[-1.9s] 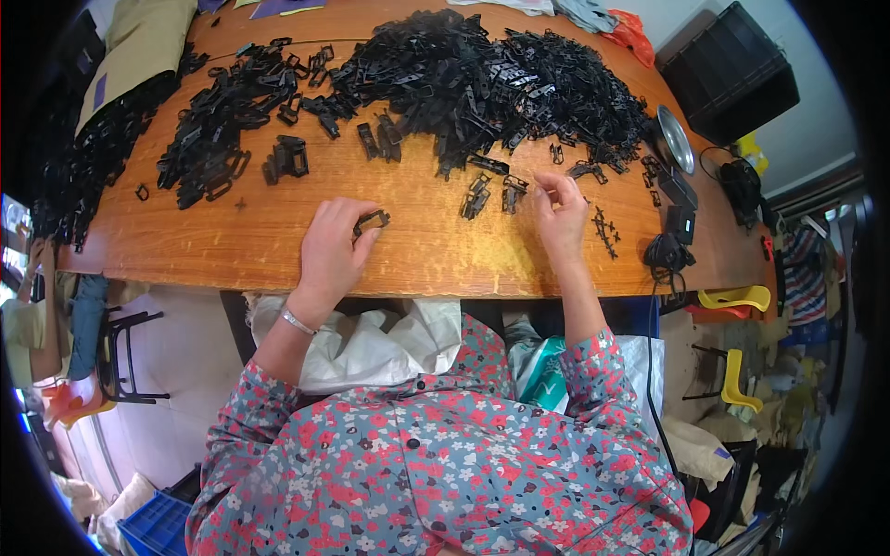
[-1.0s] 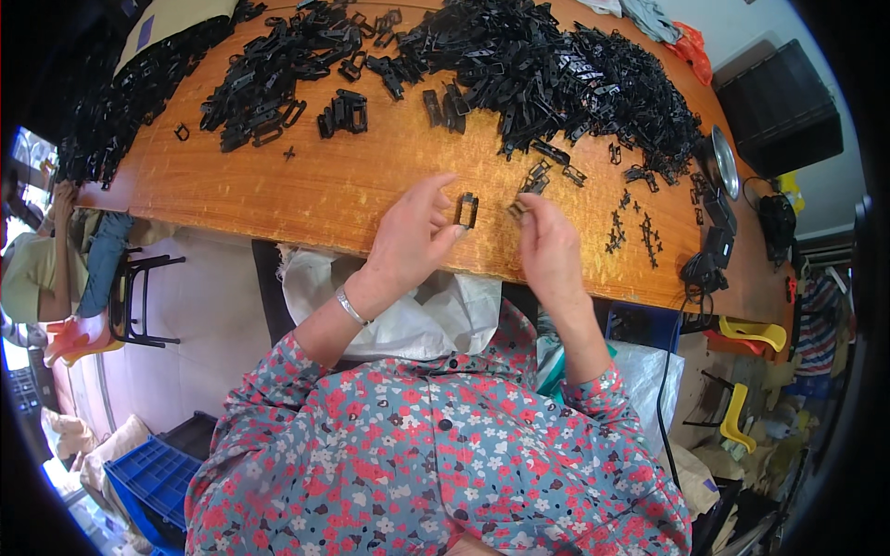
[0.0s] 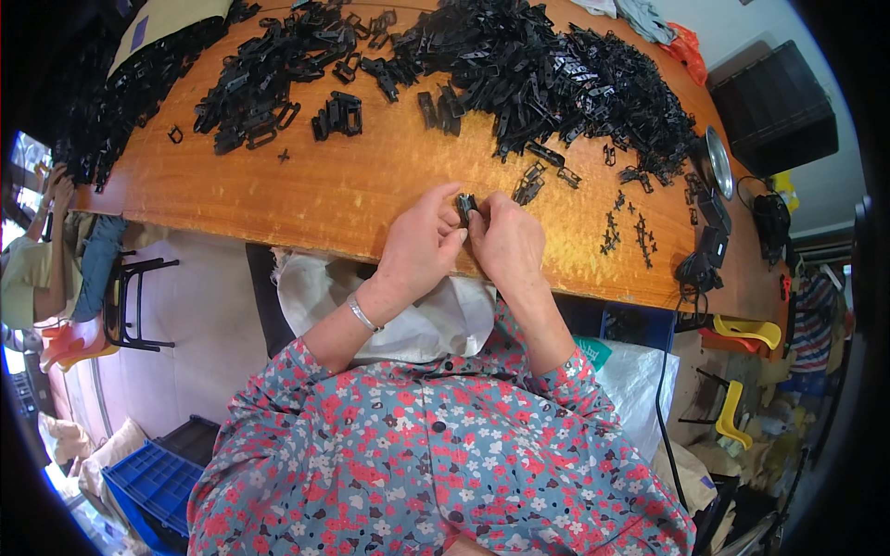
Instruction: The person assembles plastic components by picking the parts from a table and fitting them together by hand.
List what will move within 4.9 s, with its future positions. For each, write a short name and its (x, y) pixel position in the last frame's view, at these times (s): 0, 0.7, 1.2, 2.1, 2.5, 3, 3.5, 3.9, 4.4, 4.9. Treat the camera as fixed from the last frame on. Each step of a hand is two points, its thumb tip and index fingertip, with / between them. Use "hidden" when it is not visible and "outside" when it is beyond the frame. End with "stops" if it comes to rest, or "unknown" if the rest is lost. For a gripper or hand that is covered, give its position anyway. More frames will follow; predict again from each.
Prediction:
black plastic rectangular frame: (464, 208) (458, 204) (477, 217) (480, 199) (458, 217) (451, 220) (423, 236) (401, 248) (395, 276) hidden
long black plastic lever: (427, 110) (427, 110) (427, 110) (443, 176) (450, 201) (445, 211) (419, 230) (399, 245) (390, 274) hidden
left hand: (459, 235)/(454, 189) (450, 210)/(443, 185) (466, 175)/(468, 176) (439, 181)/(439, 163) (448, 216)/(444, 185) (443, 223)/(447, 197) (444, 186)/(488, 214) (382, 167)/(414, 184) (363, 188)/(376, 197) (328, 139)/(319, 133)
right hand: (474, 216)/(488, 216) (471, 215)/(483, 212) (497, 213)/(471, 216) (486, 210)/(476, 197) (453, 235)/(462, 214) (442, 230)/(462, 207) (427, 257)/(415, 256) (400, 261)/(392, 257) (399, 296)/(401, 291) (491, 233)/(493, 225)

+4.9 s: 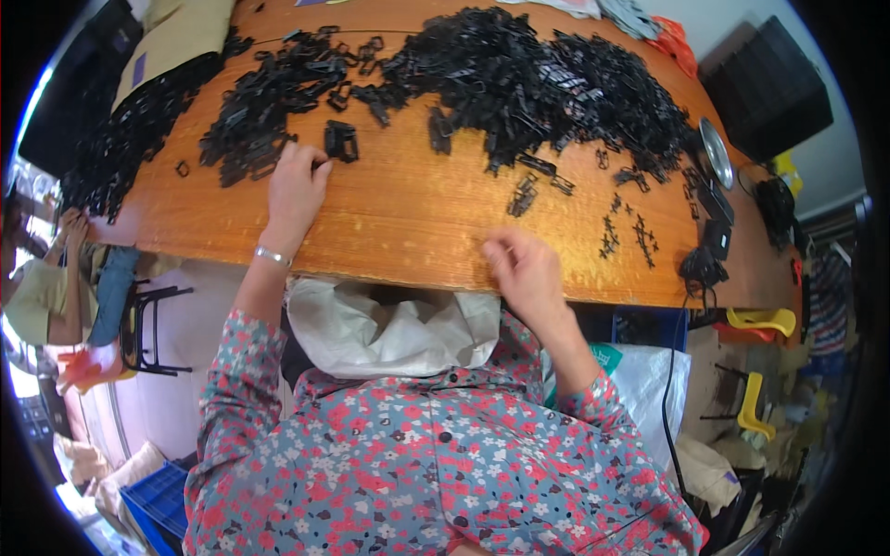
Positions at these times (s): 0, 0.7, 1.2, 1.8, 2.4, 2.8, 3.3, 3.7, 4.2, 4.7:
black plastic rectangular frame: hidden (405, 216) (423, 220) (421, 214) (450, 236) (459, 240) (459, 223) (438, 225) (435, 232) (411, 257)
small black plastic insert: hidden (538, 202) (456, 223) (426, 212) (450, 236) (459, 240) (459, 223) hidden hidden hidden
long black plastic lever: hidden hidden hidden hidden hidden hidden (419, 165) (428, 208) (431, 224) (408, 255)
left hand: (331, 166)/(322, 161) (397, 218)/(395, 199) (421, 240)/(410, 205) (410, 232)/(400, 202) (442, 216)/(445, 213) (438, 126)/(449, 117) (417, 172)/(419, 149) (422, 214)/(423, 185) (431, 234)/(433, 202) (384, 194)/(432, 204)
right hand: (491, 248)/(493, 240) (541, 211)/(542, 197) (469, 225)/(470, 217) (434, 215)/(440, 210) (463, 222)/(444, 230) (476, 236)/(454, 242) (466, 229)/(450, 226) (440, 239)/(446, 215) (428, 249)/(446, 221) (418, 267)/(411, 256)

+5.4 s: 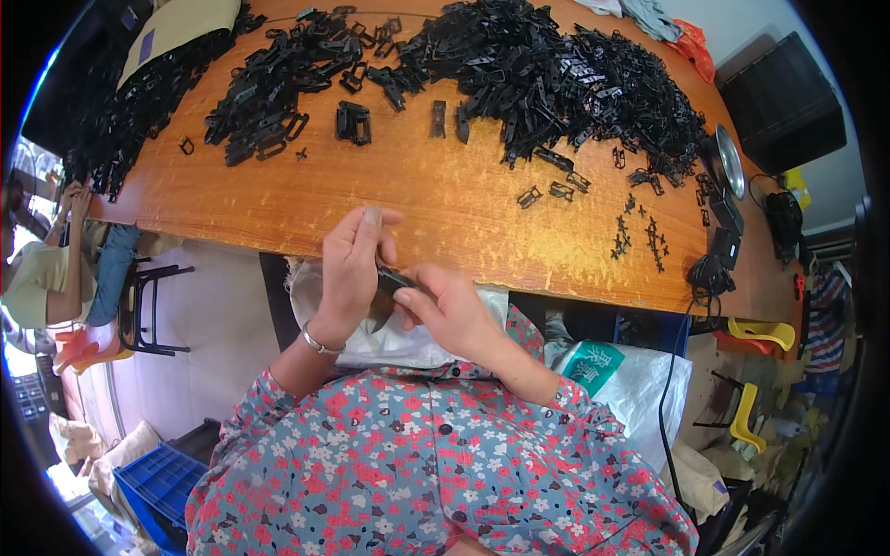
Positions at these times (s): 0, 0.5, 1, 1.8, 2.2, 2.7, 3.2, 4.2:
black plastic rectangular frame: hidden hidden hidden (450, 232) (447, 223) (459, 217) (474, 227) (465, 237)
small black plastic insert: (528, 197) (528, 197) (527, 203) (503, 220) (499, 220) (491, 226) (477, 224) (468, 239)
left hand: (370, 210)/(395, 222) (339, 141)/(344, 116) (344, 147)/(345, 134) (438, 233)/(438, 224) (434, 226)/(431, 214) (441, 218)/(440, 213) (460, 242)/(458, 207) (465, 232)/(459, 216)
right hand: (398, 296)/(396, 289) (456, 273)/(461, 255) (536, 215)/(537, 197) (503, 239)/(520, 226) (509, 225)/(517, 219) (502, 233)/(510, 232) (484, 233)/(497, 239) (477, 241)/(486, 239)

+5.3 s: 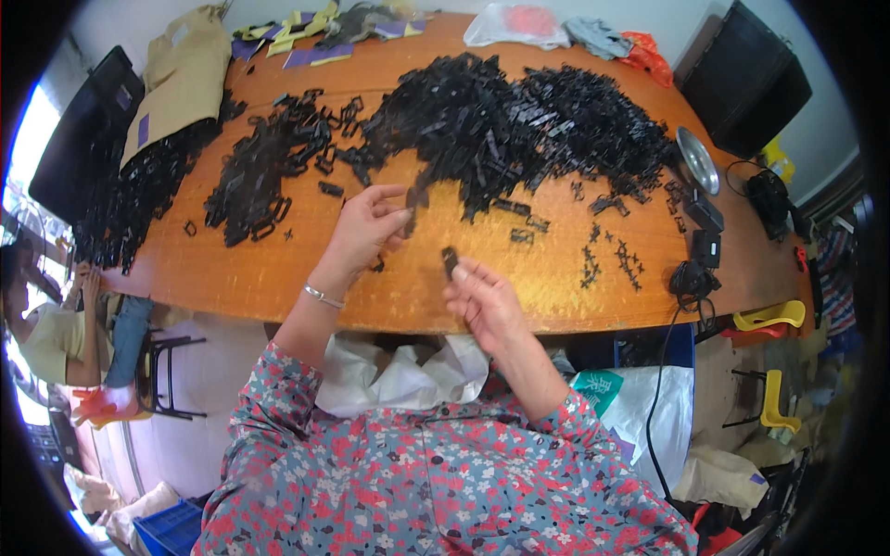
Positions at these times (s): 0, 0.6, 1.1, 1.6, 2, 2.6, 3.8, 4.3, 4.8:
black plastic rectangular frame: (451, 263) (434, 274) (424, 270) (410, 304) (414, 328) (407, 345) hidden hidden hidden
long black plastic lever: (410, 211) (424, 258) (420, 264) (405, 301) (412, 326) (403, 343) hidden hidden hidden
black plastic rectangular frame: (375, 261) (375, 261) (375, 261) (375, 261) (375, 261) (375, 261) (425, 279) (428, 278) (438, 288)
small black plastic insert: (521, 236) (521, 236) (521, 236) (521, 236) (521, 236) (521, 236) (430, 278) (433, 277) (442, 287)
left hand: (407, 215)/(405, 196) (420, 271)/(421, 243) (419, 276)/(414, 244) (376, 246)/(410, 242) (381, 267)/(426, 280) (372, 272)/(393, 276) (436, 286)/(427, 263) (433, 295)/(437, 274) (428, 279)/(442, 265)
right hand: (454, 275)/(447, 268) (435, 287)/(440, 273) (426, 290)/(438, 268) (409, 314)/(404, 302) (397, 331)/(394, 320) (402, 354)/(404, 353) (440, 288)/(448, 289) (441, 287)/(452, 285) (437, 296)/(426, 295)

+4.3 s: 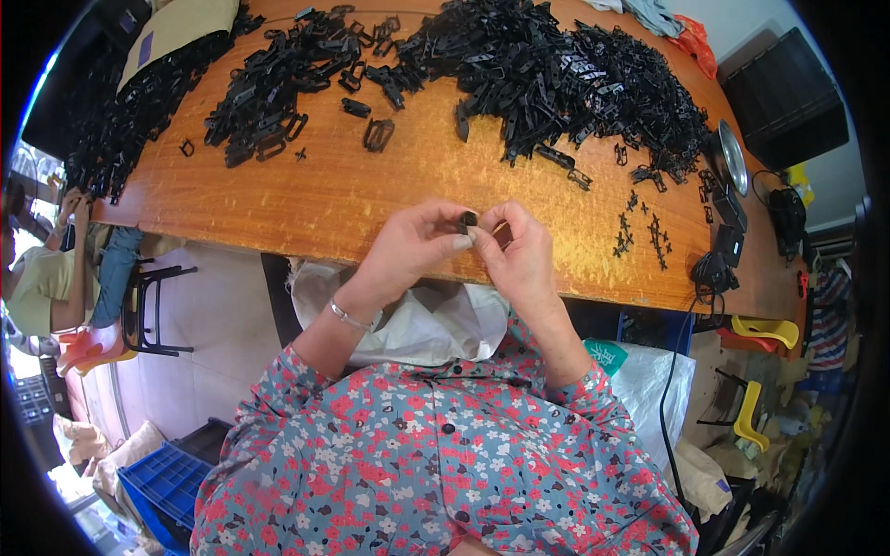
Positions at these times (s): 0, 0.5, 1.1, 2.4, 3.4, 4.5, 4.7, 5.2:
black plastic rectangular frame: (466, 221) (481, 233) (494, 242) (461, 234) (412, 273) hidden hidden hidden
small black plastic insert: (467, 220) (481, 233) (491, 240) hidden hidden hidden hidden hidden
long black plastic lever: (462, 122) (462, 122) hidden (456, 225) (414, 267) hidden hidden hidden
black plastic rectangular frame: hidden hidden hidden hidden (370, 136) (388, 127) (388, 133) (469, 215)
small black plastic insert: (578, 179) (578, 179) (578, 179) (578, 179) (578, 179) (579, 180) (570, 185) (476, 214)
left hand: (465, 241)/(471, 217) (463, 221)/(477, 208) (449, 135)/(456, 132) (460, 243)/(460, 216) (405, 191)/(426, 202) (382, 142)/(381, 111) (391, 150)/(387, 130) (452, 205)/(479, 194)
right hand: (473, 232)/(484, 232) (473, 242)/(458, 239) (478, 253)/(470, 242) (452, 246)/(474, 230) (412, 282)/(403, 282) (594, 182)/(597, 180) (581, 186)/(584, 183) (503, 207)/(501, 201)

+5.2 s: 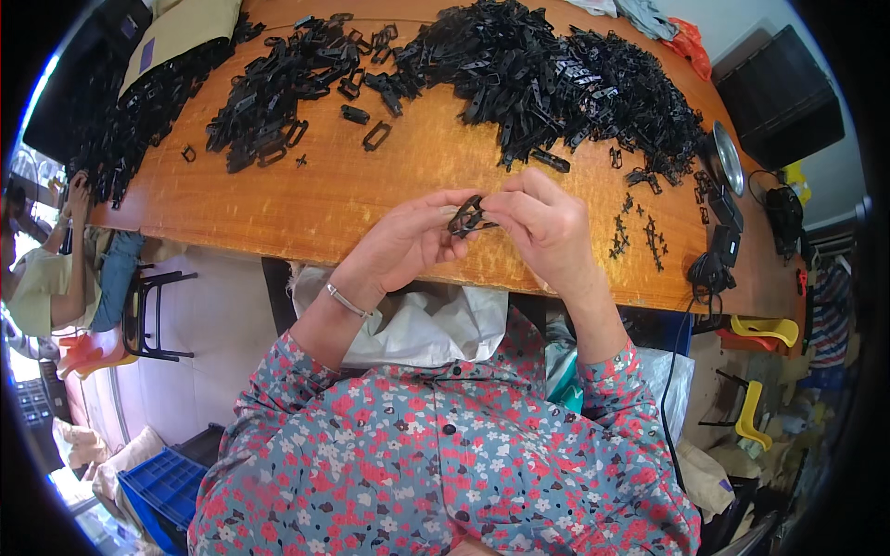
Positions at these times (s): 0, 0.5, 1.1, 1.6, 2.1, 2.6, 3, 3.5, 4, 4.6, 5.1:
black plastic rectangular frame: (466, 217) (466, 243) (505, 252) (503, 284) (523, 223) (493, 218) (485, 227) (457, 244) (444, 251) (423, 287) hidden
small black plastic insert: (473, 215) (468, 242) (506, 251) (503, 284) (523, 222) hidden hidden hidden hidden hidden hidden
long black plastic lever: hidden hidden hidden hidden (484, 172) (481, 204) (475, 219) (452, 241) (444, 248) (421, 284) hidden
left hand: (449, 208)/(476, 197) (454, 224)/(484, 233) (492, 235)/(491, 232) (515, 157)/(518, 141) (479, 177)/(479, 161) (481, 226)/(485, 199) (476, 232)/(479, 205) (436, 182)/(474, 189) (425, 183)/(461, 202) (408, 191)/(411, 188) (373, 153)/(372, 131)
right hand: (499, 209)/(497, 203) (494, 231)/(493, 228) (506, 253)/(497, 240) (501, 273)/(479, 252) (510, 233)/(508, 214) (480, 236)/(491, 218) (467, 239)/(490, 219) (453, 252)/(445, 243) (431, 261)/(426, 257) (434, 302)/(432, 297) (585, 199)/(586, 197)

